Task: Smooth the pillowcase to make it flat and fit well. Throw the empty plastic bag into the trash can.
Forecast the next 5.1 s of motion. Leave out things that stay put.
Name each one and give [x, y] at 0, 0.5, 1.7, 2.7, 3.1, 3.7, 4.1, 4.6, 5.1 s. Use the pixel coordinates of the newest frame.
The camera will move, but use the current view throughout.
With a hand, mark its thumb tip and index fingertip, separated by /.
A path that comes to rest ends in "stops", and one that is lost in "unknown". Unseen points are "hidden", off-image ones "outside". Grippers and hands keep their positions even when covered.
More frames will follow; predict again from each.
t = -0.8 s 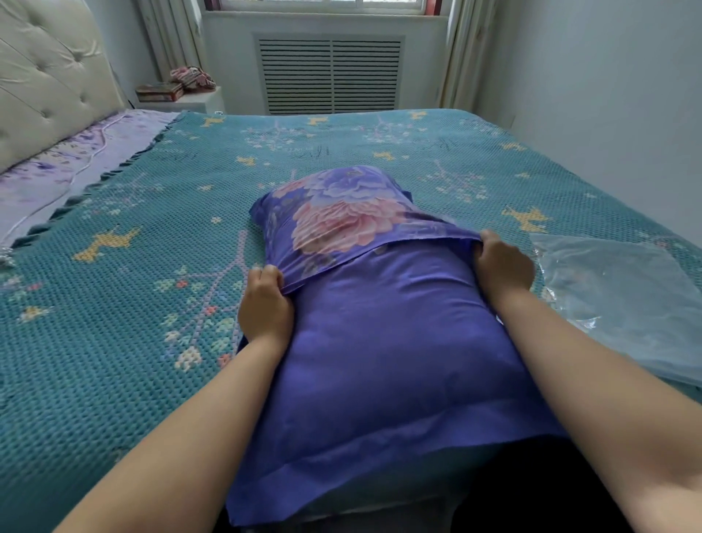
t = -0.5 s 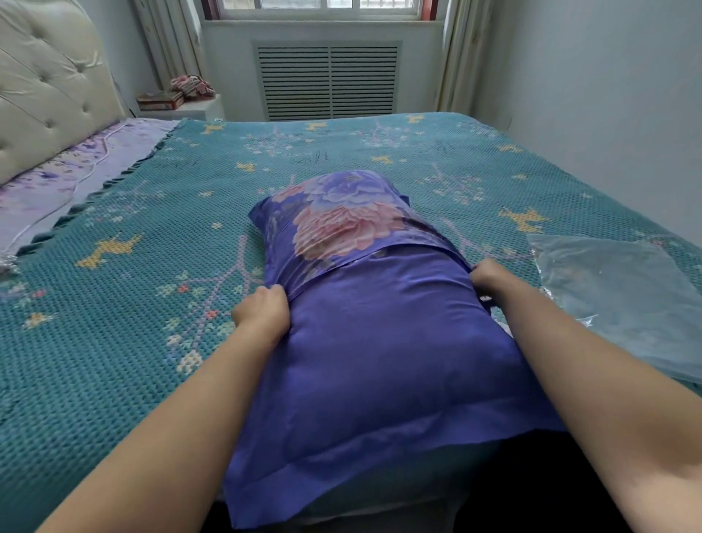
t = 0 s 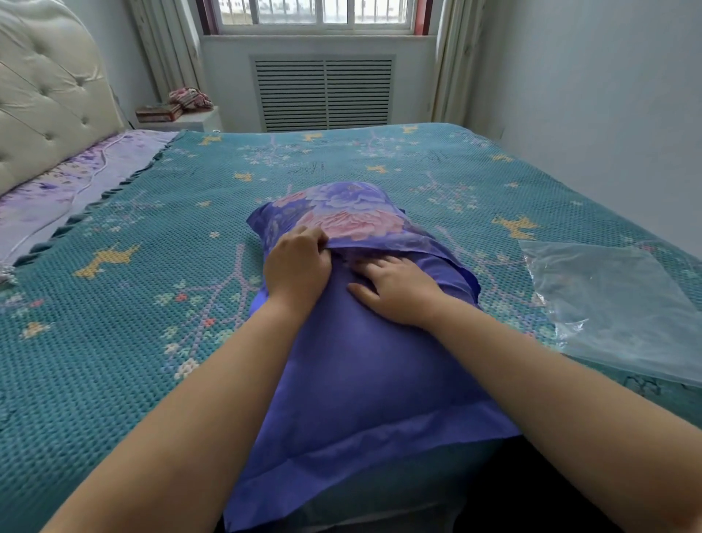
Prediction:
purple floral pillow in pillowcase: [360, 308] [372, 307] [359, 246] [335, 236] stops
clear plastic bag: [614, 306] [614, 306] [614, 306] [614, 306] [624, 341] outside outside outside outside
left hand: [319, 245]/[322, 241] [306, 297]/[313, 294] [320, 261]/[318, 240] [502, 285]/[501, 280] [545, 313]/[531, 326] [664, 242]/[670, 246] [659, 322]/[628, 264] [684, 391]/[699, 387] [667, 434]/[658, 417]
right hand: [351, 282]/[355, 266] [471, 301]/[470, 301] [344, 230]/[351, 227] [538, 339]/[561, 355] [678, 344]/outside outside outside outside outside

